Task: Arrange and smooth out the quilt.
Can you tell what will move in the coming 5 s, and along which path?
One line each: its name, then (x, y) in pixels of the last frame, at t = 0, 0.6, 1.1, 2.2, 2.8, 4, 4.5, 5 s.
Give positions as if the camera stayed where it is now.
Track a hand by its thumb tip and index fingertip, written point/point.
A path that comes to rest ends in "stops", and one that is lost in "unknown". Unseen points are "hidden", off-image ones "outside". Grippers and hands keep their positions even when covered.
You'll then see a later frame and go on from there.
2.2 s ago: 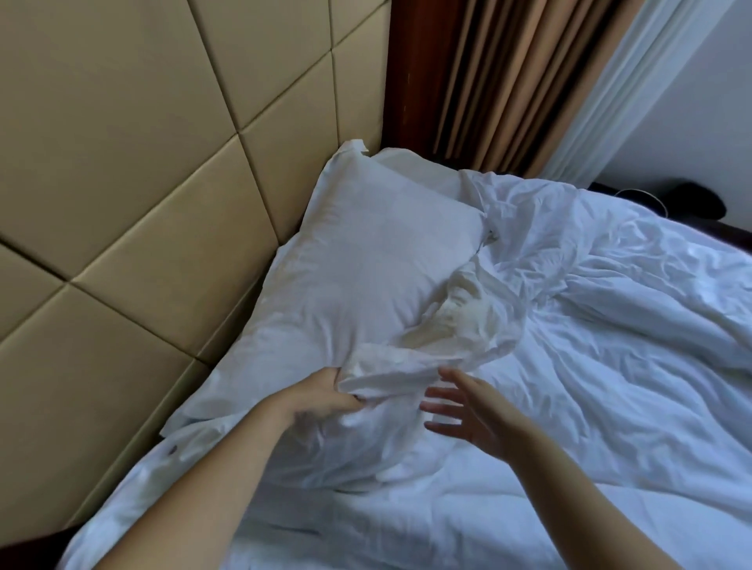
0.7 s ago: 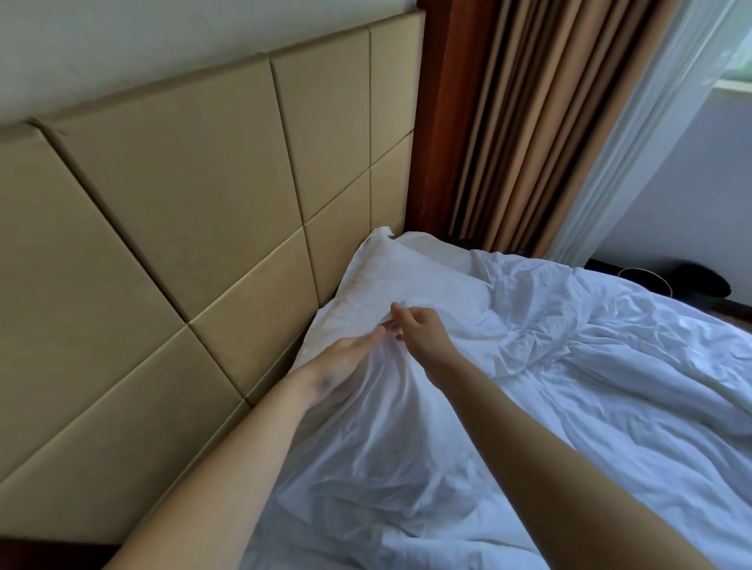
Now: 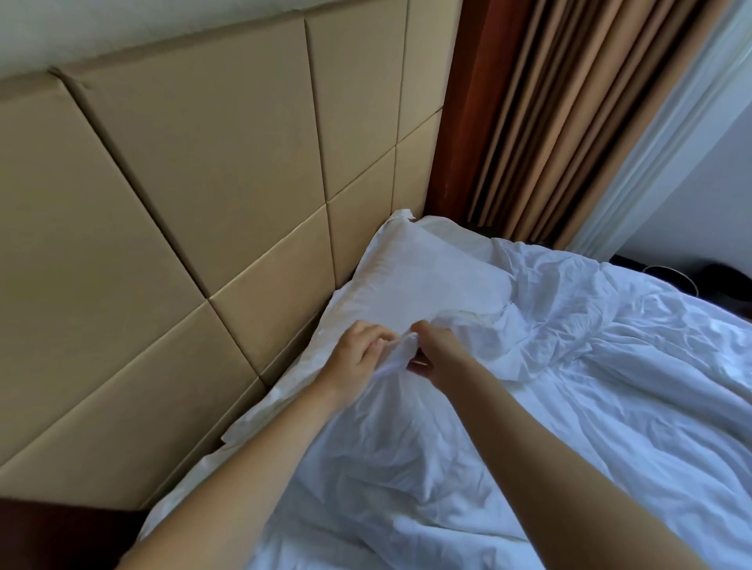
white quilt: (564, 423) (544, 422) (520, 391) (396, 356) (436, 339) (366, 432) (332, 474) (392, 501)
left hand: (382, 336)/(391, 346) (360, 413)/(344, 418) (286, 342)/(281, 341) (285, 280)/(294, 287) (323, 344)/(308, 340) (171, 518)/(124, 532) (116, 537)/(107, 559) outside/(283, 548)
right hand: (410, 334)/(401, 337) (432, 327)/(430, 331) (408, 323)/(406, 326) (351, 231)/(359, 244) (336, 312)/(346, 301) (276, 517)/(282, 491) (223, 553)/(243, 507) outside

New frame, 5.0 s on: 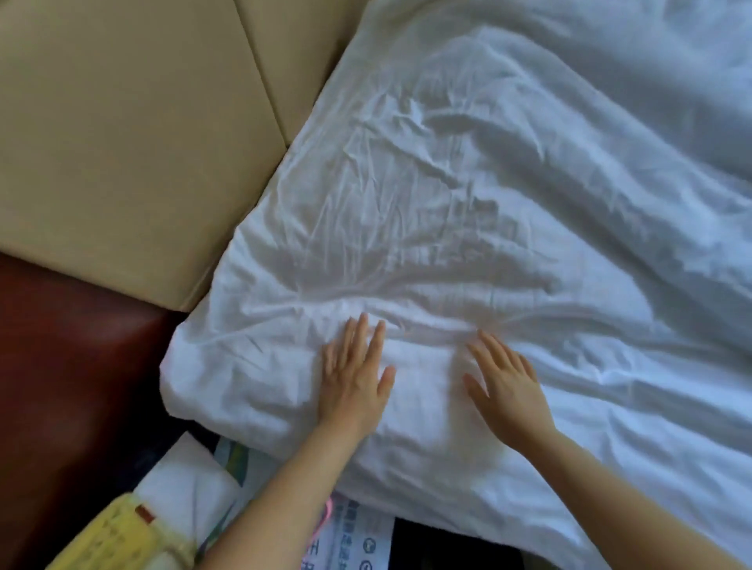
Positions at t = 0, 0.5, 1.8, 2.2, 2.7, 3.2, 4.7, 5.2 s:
white quilt: (517, 259) (687, 347) outside outside outside outside outside outside
left hand: (390, 365)/(378, 329) (634, 503)/(602, 435) outside outside outside outside outside outside
right hand: (467, 378)/(470, 362) (706, 534)/(738, 489) outside outside outside outside outside outside

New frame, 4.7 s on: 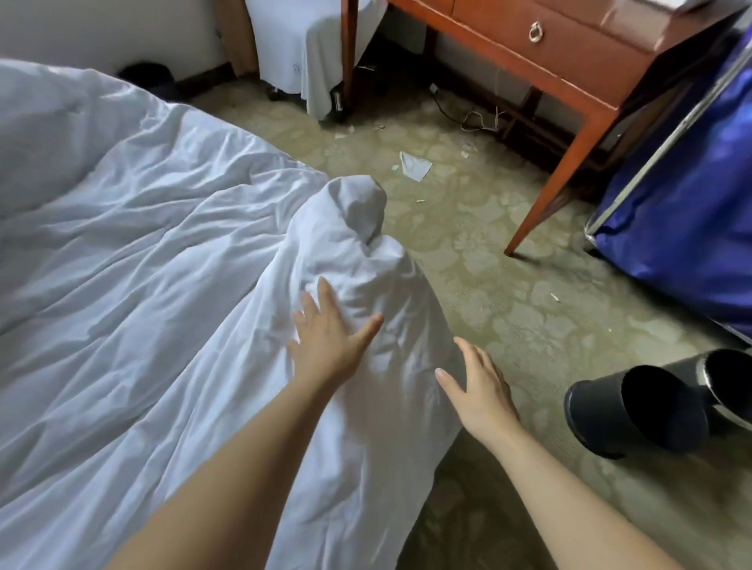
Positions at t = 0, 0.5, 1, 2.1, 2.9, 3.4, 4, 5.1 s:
white quilt: (165, 294) (213, 250) (213, 246) (315, 420) (392, 420) outside stops
left hand: (378, 312)/(320, 276) (388, 250)/(329, 273) (375, 243)/(348, 270) (463, 496)/(444, 532) (508, 524)/(537, 534) (526, 427)/(533, 445) (567, 174)/(529, 191) outside
right hand: (438, 364)/(456, 329) (418, 292)/(431, 273) (398, 278)/(398, 274) (522, 379)/(522, 365) (595, 367)/(613, 377) (572, 387)/(581, 393) (590, 171)/(589, 181) outside

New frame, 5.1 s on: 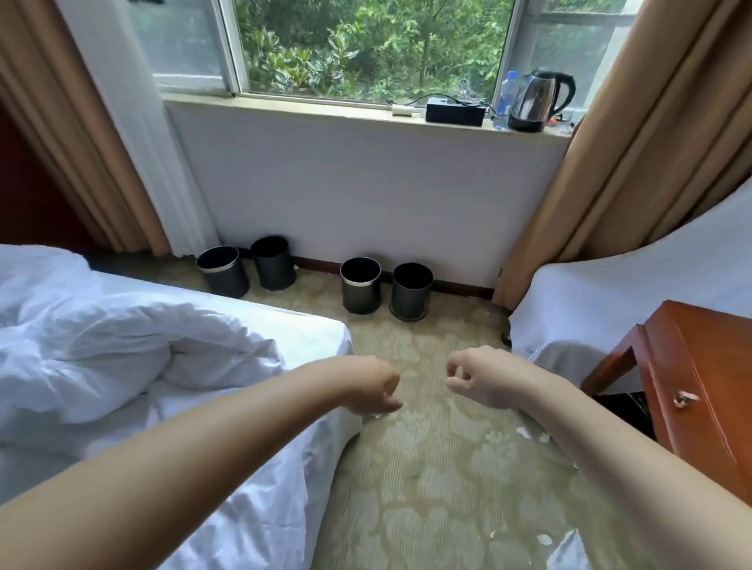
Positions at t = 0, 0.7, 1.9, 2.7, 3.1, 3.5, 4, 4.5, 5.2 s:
white quilt: (94, 400) (94, 400) (29, 508) (30, 453) (83, 406) (150, 370) (148, 387) (211, 407) (262, 368)
left hand: (402, 397)/(387, 389) (239, 314)/(234, 327) (178, 274)/(180, 298) (230, 273)/(223, 285) (287, 280)/(278, 292) (326, 293)/(311, 309) (323, 311)/(322, 322) (340, 328)/(339, 340) (356, 311)/(358, 319)
right hand: (443, 374)/(449, 376) (294, 288)/(298, 291) (245, 281)/(253, 274) (235, 253)/(244, 258) (315, 247)/(325, 254) (332, 234)/(335, 230) (340, 275)/(342, 274) (347, 328)/(349, 329) (375, 291)/(378, 294)

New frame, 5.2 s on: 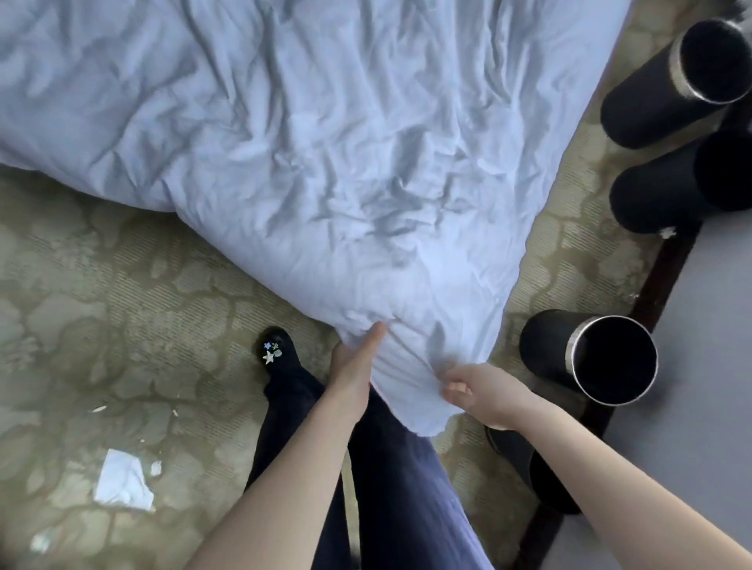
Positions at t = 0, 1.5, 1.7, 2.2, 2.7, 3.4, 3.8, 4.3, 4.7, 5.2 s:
white quilt: (329, 118) (217, 96) (180, 79) (228, 46) outside stops
left hand: (388, 323)/(383, 325) (243, 273)/(235, 287) (215, 285)/(191, 305) (257, 262)/(252, 268) (518, 163)/(493, 165) outside outside outside outside outside
right hand: (440, 389)/(436, 393) (357, 257)/(362, 263) (352, 272)/(366, 287) (368, 277)/(377, 281) (618, 186)/(608, 197) outside outside outside outside outside

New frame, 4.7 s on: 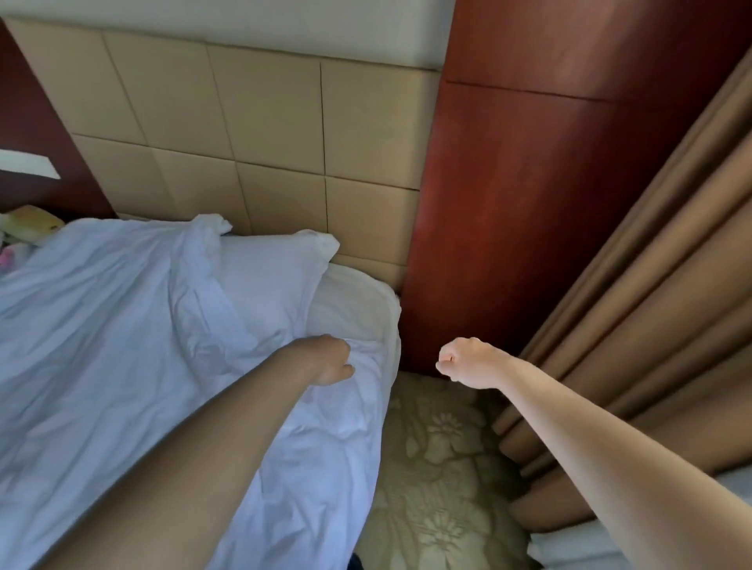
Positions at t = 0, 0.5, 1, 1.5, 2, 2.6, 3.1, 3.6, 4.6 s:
white quilt: (129, 388) (129, 388) (129, 388) (118, 432) (155, 395) (148, 390) (208, 336) (310, 299) (234, 292)
left hand: (356, 362)/(344, 356) (328, 298)/(318, 302) (286, 345)/(270, 353) (284, 384)/(271, 398) (287, 335)/(288, 357) (299, 347)/(307, 358) (353, 284)/(363, 293) (425, 273)/(419, 280) (352, 280)/(347, 292)
right hand: (439, 362)/(448, 378) (391, 297)/(399, 307) (346, 327)/(349, 334) (303, 365)/(307, 367) (284, 375)/(280, 378) (310, 381)/(305, 364) (376, 298)/(373, 307) (439, 256)/(447, 262) (383, 267)/(391, 267)

